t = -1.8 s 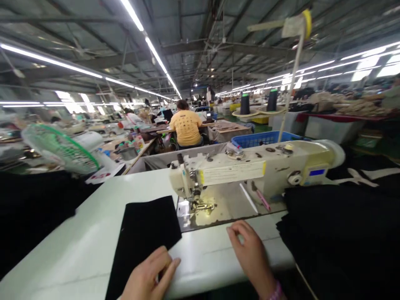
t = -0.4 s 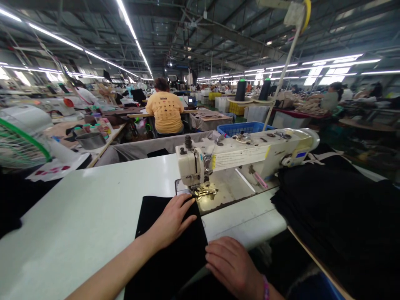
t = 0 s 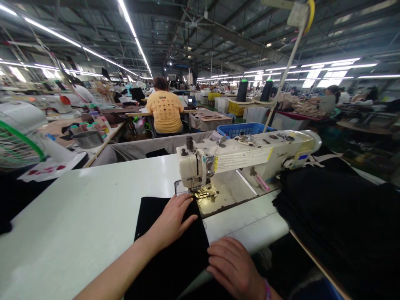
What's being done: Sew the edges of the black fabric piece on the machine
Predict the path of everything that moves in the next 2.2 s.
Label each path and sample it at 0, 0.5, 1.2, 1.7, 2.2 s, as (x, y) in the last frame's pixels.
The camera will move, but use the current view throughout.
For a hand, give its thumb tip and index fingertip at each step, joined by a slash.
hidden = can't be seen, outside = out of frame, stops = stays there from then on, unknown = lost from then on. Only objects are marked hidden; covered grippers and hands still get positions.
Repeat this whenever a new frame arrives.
black fabric piece: (168, 247) (170, 246) (168, 241) (165, 208) (162, 187)
left hand: (195, 216)/(195, 201) (196, 216)/(196, 202) (200, 284)/(207, 268) (192, 237)/(198, 225) (189, 204)/(192, 196)
right hand: (213, 270)/(209, 265) (213, 271)/(209, 266) (214, 272)/(207, 261) (198, 240)/(198, 226) (193, 223)/(195, 207)

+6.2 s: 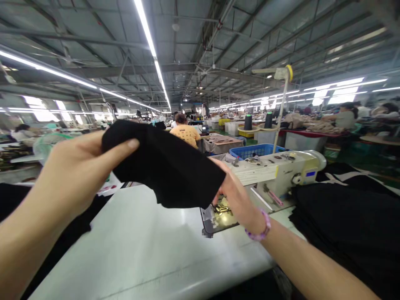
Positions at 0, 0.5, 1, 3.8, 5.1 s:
black fabric piece: (166, 165) (177, 260) (174, 242) (183, 241) (196, 236)
right hand: (219, 175)/(202, 164) outside/(204, 295) (198, 222)/(198, 224) (223, 271)/(223, 259) (241, 268)/(233, 268)

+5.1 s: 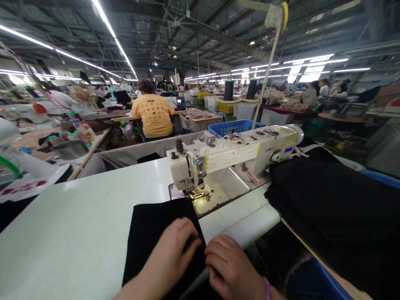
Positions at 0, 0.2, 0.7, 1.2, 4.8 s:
black fabric piece: (159, 242) (161, 238) (156, 205) (145, 192) hidden
left hand: (195, 240)/(196, 242) (193, 277)/(206, 265) (185, 223)/(192, 219) (175, 199)/(179, 191) unknown
right hand: (215, 267)/(205, 271) (211, 259)/(201, 260) (196, 216)/(191, 214) (193, 224)/(188, 215) (186, 245)/(193, 255)

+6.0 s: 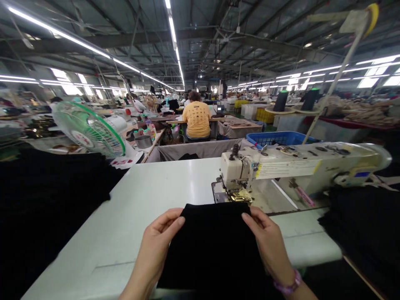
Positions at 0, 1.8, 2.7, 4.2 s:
black fabric piece: (216, 248) (196, 224) (214, 228) (205, 183)
right hand: (243, 215)/(243, 213) (241, 262)/(239, 253) (260, 266)/(249, 261) (234, 207)/(232, 206)

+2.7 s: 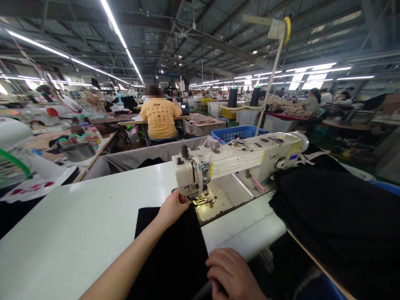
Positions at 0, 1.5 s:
black fabric piece: (170, 253) (159, 197)
left hand: (186, 203)/(185, 202) (185, 213)/(192, 209)
right hand: (221, 280)/(208, 281) (196, 217)/(194, 216)

